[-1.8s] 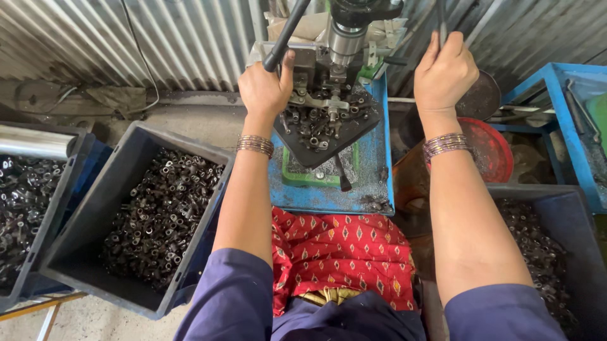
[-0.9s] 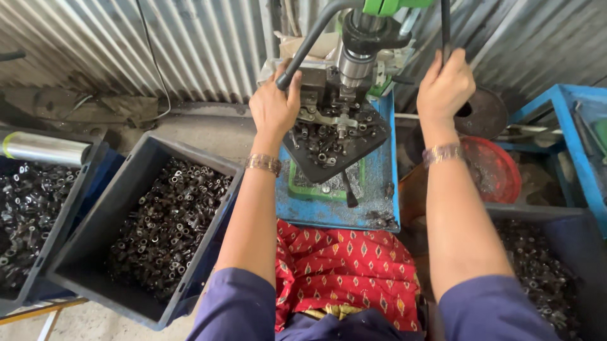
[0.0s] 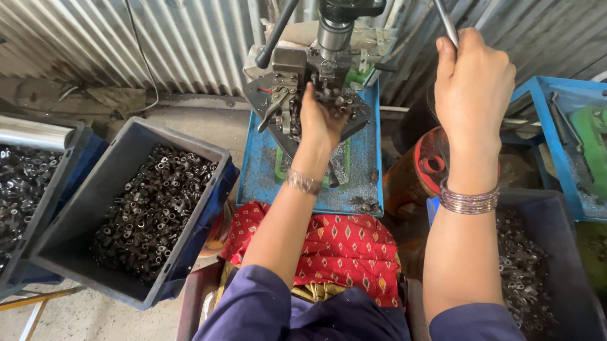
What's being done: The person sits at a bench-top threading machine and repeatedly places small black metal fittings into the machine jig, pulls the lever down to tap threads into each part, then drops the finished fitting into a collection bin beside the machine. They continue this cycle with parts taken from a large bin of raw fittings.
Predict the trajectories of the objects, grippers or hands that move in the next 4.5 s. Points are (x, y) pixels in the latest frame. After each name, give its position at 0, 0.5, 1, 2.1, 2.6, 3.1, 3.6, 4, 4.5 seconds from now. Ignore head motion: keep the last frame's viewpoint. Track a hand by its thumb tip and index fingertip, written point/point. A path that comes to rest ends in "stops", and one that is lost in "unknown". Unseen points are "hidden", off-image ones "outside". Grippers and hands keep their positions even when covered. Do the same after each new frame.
steel feed lever: (448, 24) (448, 27) (448, 28) (456, 30) (457, 28) (453, 28) (437, 39) stops
metal toggle clamp: (279, 104) (279, 104) (279, 104) (279, 104) (287, 97) (303, 102) stops
small black metal fitting: hidden hidden (324, 148) (319, 94) hidden hidden hidden hidden hidden
left hand: (313, 82)/(326, 83) (313, 165)/(313, 137) (330, 154)/(320, 139) (323, 87)/(315, 82) (282, 90)/(278, 78) (287, 56)/(282, 55) (286, 55)/(277, 67) (286, 54)/(270, 77) (285, 52)/(272, 73)
right hand: (445, 40)/(458, 54) (443, 39)/(455, 54) (445, 41)/(457, 56) (450, 41)/(462, 47) (452, 42)/(463, 54) (453, 53)/(460, 64) (431, 53)/(443, 49) (429, 50)/(440, 45) (430, 48)/(440, 43)

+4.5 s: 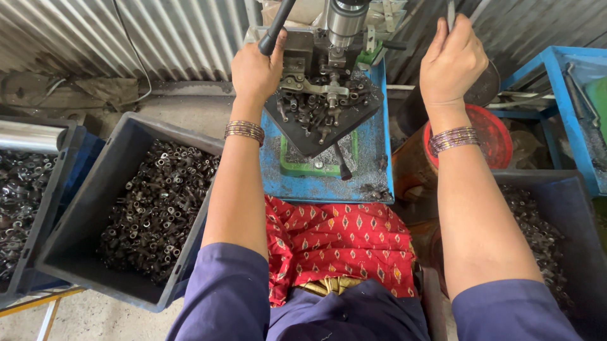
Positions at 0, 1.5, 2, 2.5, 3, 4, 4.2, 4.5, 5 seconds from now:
steel feed lever: (451, 14) (441, 6) (438, 7) (453, 4) (448, 6) (451, 10) (453, 8) (462, 7) (459, 4)
metal toggle clamp: (308, 88) (307, 91) (302, 89) (282, 94) stops
small black metal fitting: hidden hidden hidden hidden hidden hidden hidden (324, 139) (338, 87)
left hand: (285, 34)/(271, 57) (283, 38)/(277, 32) (245, 39)/(240, 33) (311, 96)/(306, 80) (330, 91)/(320, 74) (387, 154)/(381, 139) (331, 137)/(315, 117) (332, 142)/(320, 125) (333, 87)/(328, 78)
right hand: (444, 22)/(454, 17) (435, 21)/(445, 14) (430, 26)/(442, 28) (451, 27)/(464, 39) (442, 22)/(458, 39) (445, 22)/(457, 33) (449, 18)/(463, 31) (457, 20)/(468, 34) (454, 25)/(465, 37)

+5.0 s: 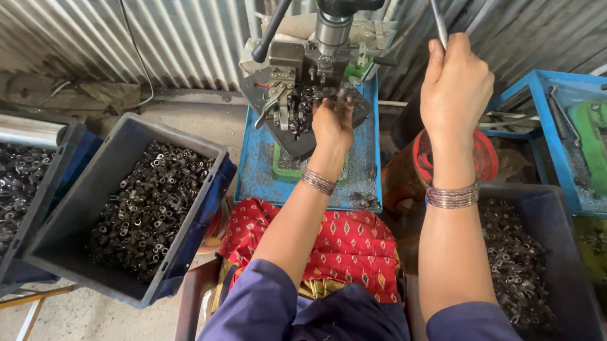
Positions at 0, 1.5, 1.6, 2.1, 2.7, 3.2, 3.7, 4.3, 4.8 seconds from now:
metal toggle clamp: (277, 101) (298, 107) (303, 96) stops
left hand: (328, 99)/(324, 90) (285, 64)/(273, 53) (289, 54)/(275, 34) (294, 52)/(275, 63) (294, 50)/(278, 63) (291, 49)/(278, 58) (289, 48)/(275, 68) stops
right hand: (436, 43)/(447, 55) (443, 42)/(454, 61) (443, 44)/(454, 61) (431, 48)/(440, 51) (429, 45)/(440, 41) (427, 42)/(437, 38) (424, 40)/(435, 37) (427, 40)/(437, 36) (421, 30)/(433, 25)

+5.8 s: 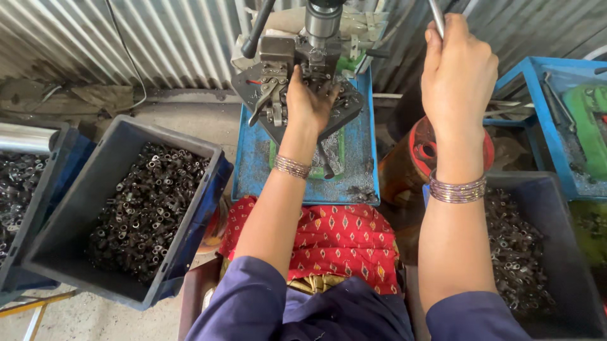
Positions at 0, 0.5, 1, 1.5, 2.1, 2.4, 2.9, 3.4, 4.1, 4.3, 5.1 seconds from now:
steel feed lever: (437, 17) (438, 17) (441, 16) (442, 16) (444, 14) (446, 13) (428, 13) (429, 10) (429, 15) (428, 16) (418, 9)
metal toggle clamp: (269, 97) (269, 97) (269, 97) (269, 97) (269, 97) (296, 91) (296, 93) stops
small black metal fitting: hidden hidden (323, 101) (313, 90) hidden hidden hidden hidden hidden hidden hidden
left hand: (297, 67)/(310, 63) (317, 113)/(315, 110) (335, 115)/(330, 110) (317, 86)/(313, 84) (327, 95)/(319, 82) (272, 43)/(258, 41) (280, 41)/(273, 51) (285, 42)/(275, 55) (283, 41)/(274, 61) (283, 41)/(273, 61) (279, 45)/(267, 69)
right hand: (435, 32)/(443, 31) (435, 28)/(444, 29) (440, 31)/(446, 30) (439, 32)/(447, 33) (443, 35)/(449, 33) (447, 38)/(449, 38) (424, 41)/(432, 33) (424, 36)/(437, 25) (424, 36)/(435, 23) (423, 35)/(434, 23) (411, 27)/(422, 16)

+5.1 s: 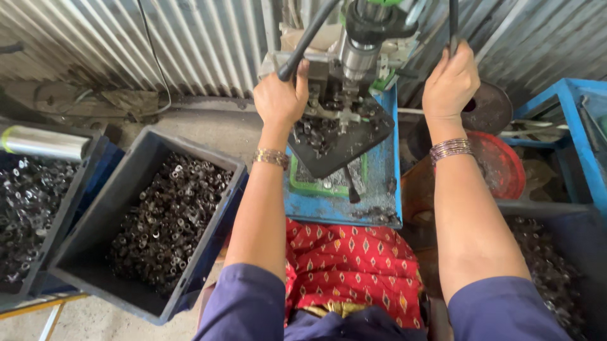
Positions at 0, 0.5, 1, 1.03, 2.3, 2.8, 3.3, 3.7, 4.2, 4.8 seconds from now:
steel feed lever: (453, 31) (454, 39) (469, 44) (469, 44) (469, 46) (477, 46) (482, 42) (483, 41) (479, 44) (471, 39)
metal toggle clamp: (322, 113) (310, 109) (295, 115) (295, 115) (295, 115) (295, 115) (295, 115) (312, 116) (325, 110) (327, 108)
small black metal fitting: hidden hidden hidden hidden (356, 118) (332, 117) hidden hidden hidden hidden
left hand: (308, 63)/(294, 85) (283, 75)/(272, 64) (344, 108)/(336, 90) (344, 105)/(334, 88) (365, 109)/(358, 98) (337, 106)/(331, 102) (354, 99)/(358, 100) (284, 76)/(284, 66) (300, 58)/(296, 52) (302, 63)/(299, 55)
right hand: (445, 49)/(457, 39) (448, 63)/(459, 54) (466, 61)/(477, 58) (466, 61)/(477, 58) (466, 62)/(476, 58) (475, 63)/(481, 66) (479, 66)/(487, 67) (482, 67)/(489, 66) (476, 72)/(484, 67) (465, 62)/(477, 48)

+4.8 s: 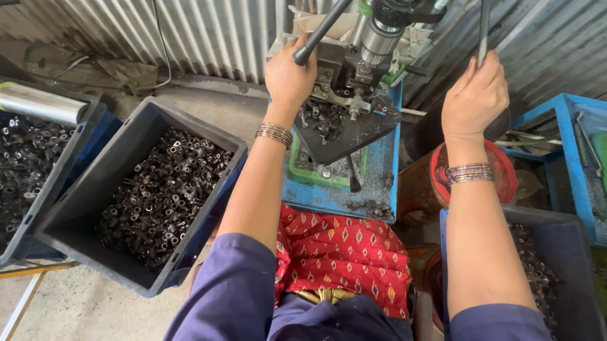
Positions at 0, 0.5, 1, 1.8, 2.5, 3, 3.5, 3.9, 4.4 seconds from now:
steel feed lever: (483, 40) (478, 40) (473, 41) (469, 37) (475, 35) (490, 37) (487, 43) (483, 51) (482, 48)
metal toggle clamp: (332, 97) (332, 99) (330, 98) (328, 98) (303, 98) stops
handful of black metal fittings: hidden hidden hidden hidden hidden (349, 96) (365, 125) hidden hidden
left hand: (312, 47)/(309, 40) (308, 47)/(309, 36) (305, 48)/(306, 37) (303, 49)/(305, 37) (253, 60)/(267, 58) (341, 82)/(341, 77) (350, 114)/(360, 109) (451, 194)/(460, 203) (389, 129)/(393, 110)
right hand: (475, 62)/(487, 50) (471, 61)/(484, 48) (467, 58)/(480, 46) (461, 55)/(476, 42) (469, 70)/(482, 58) (489, 60)/(497, 57) (482, 59)/(492, 60) (479, 59)/(494, 47) (479, 59)/(492, 44)

